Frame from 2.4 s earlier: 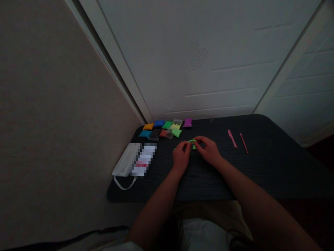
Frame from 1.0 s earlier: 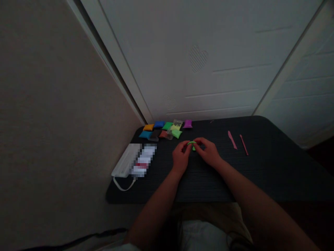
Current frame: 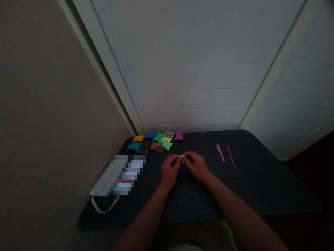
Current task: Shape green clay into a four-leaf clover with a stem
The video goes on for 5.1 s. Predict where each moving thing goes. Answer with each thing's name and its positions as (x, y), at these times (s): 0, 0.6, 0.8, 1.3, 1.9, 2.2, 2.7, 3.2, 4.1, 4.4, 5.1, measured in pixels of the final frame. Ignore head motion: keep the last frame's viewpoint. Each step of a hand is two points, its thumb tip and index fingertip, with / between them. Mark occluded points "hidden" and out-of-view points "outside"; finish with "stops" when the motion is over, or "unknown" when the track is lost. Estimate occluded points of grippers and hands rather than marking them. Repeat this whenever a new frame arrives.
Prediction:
left hand: (183, 159)/(184, 157) (181, 158)/(177, 152) (181, 158)/(177, 152) (181, 159)/(178, 152) (181, 159)/(177, 152) (181, 159)/(177, 152) (181, 159)/(177, 152) (181, 159)/(177, 151) (181, 159)/(179, 153) (181, 159)/(179, 152) (183, 160)/(181, 154)

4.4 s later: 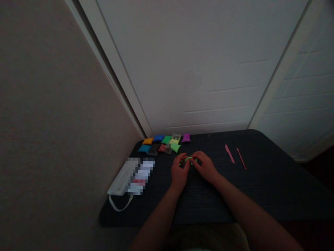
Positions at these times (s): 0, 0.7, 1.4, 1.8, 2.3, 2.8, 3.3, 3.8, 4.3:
left hand: (188, 161)/(186, 154) (190, 161)/(188, 156) (190, 161)/(190, 158) (190, 162)/(191, 159) (192, 162)/(192, 156) (193, 163)/(192, 157) (190, 160)/(191, 156) (189, 160)/(188, 158) (188, 159)/(188, 158)

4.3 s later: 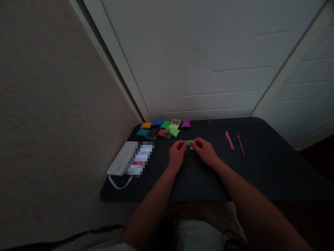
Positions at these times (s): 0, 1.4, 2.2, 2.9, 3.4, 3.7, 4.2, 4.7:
green clay leaf: (190, 142) (192, 142) (192, 143) (192, 145) (188, 146) (193, 142) (193, 140) (198, 148)
left hand: (187, 143)/(187, 142) (191, 147)/(191, 140) (192, 148)/(192, 141) (192, 149)/(193, 143) (192, 147)/(190, 142) (185, 145)/(183, 135) (178, 149)/(177, 147) (177, 147)/(177, 146)
right hand: (193, 144)/(192, 145) (194, 143)/(194, 144) (193, 144)/(192, 146) (192, 146)/(192, 148) (194, 143)/(192, 144) (196, 140)/(195, 141) (196, 138)/(196, 140) (200, 145)/(202, 149)

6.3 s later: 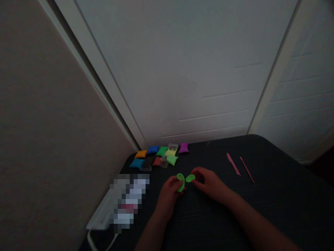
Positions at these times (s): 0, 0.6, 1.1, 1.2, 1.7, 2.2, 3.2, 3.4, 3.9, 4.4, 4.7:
green clay leaf: (190, 178) (189, 180) (189, 181) (189, 180) (190, 181) (190, 183) (182, 174) (183, 171) stops
green clay leaf: hidden hidden hidden hidden hidden hidden (196, 177) (190, 176) (190, 176) (188, 177) (188, 178)
green clay leaf: (181, 177) (182, 178) (182, 180) (181, 180) (182, 181) (181, 182) (174, 176) stops
left hand: (182, 180)/(182, 179) (184, 182)/(183, 180) (185, 183)/(183, 177) (185, 183)/(182, 177) (186, 186)/(185, 182) (186, 186)/(183, 182) (179, 180)/(176, 175) (180, 178)/(178, 174) stops
right hand: (195, 182)/(192, 177) (193, 184)/(190, 179) (193, 185)/(189, 179) (193, 185)/(189, 180) (194, 186)/(190, 180) (194, 186)/(190, 180) (196, 178)/(195, 175) (192, 176)/(192, 175) (189, 178)/(191, 176) stops

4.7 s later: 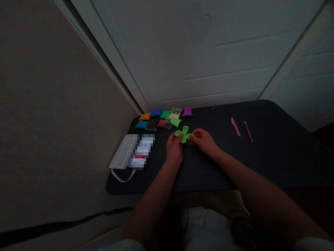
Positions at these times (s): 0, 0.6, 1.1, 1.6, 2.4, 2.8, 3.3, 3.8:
green clay leaf: (185, 130) (185, 129) (182, 130) (185, 131) (206, 128) (206, 128) (204, 130) (202, 132)
green clay leaf: (189, 136) (190, 135) (187, 137) (188, 138) (200, 138) (200, 137) (203, 132) (194, 137)
green clay leaf: (178, 133) (178, 133) (177, 133) (178, 133) (190, 134) (189, 135) (185, 135) (185, 135)
left hand: (183, 135)/(180, 133) (183, 135)/(180, 133) (181, 134)/(178, 132) (183, 135)/(179, 133) (192, 138)/(192, 137) (191, 137)/(191, 136) (186, 136)/(186, 135) (185, 136)/(186, 131)
right hand: (189, 136)/(192, 136) (189, 137)/(191, 136) (190, 145)/(187, 133) (191, 143)/(188, 135) (204, 134)/(201, 126) (196, 139)/(197, 137) (201, 134)/(200, 133) (207, 128)/(206, 123)

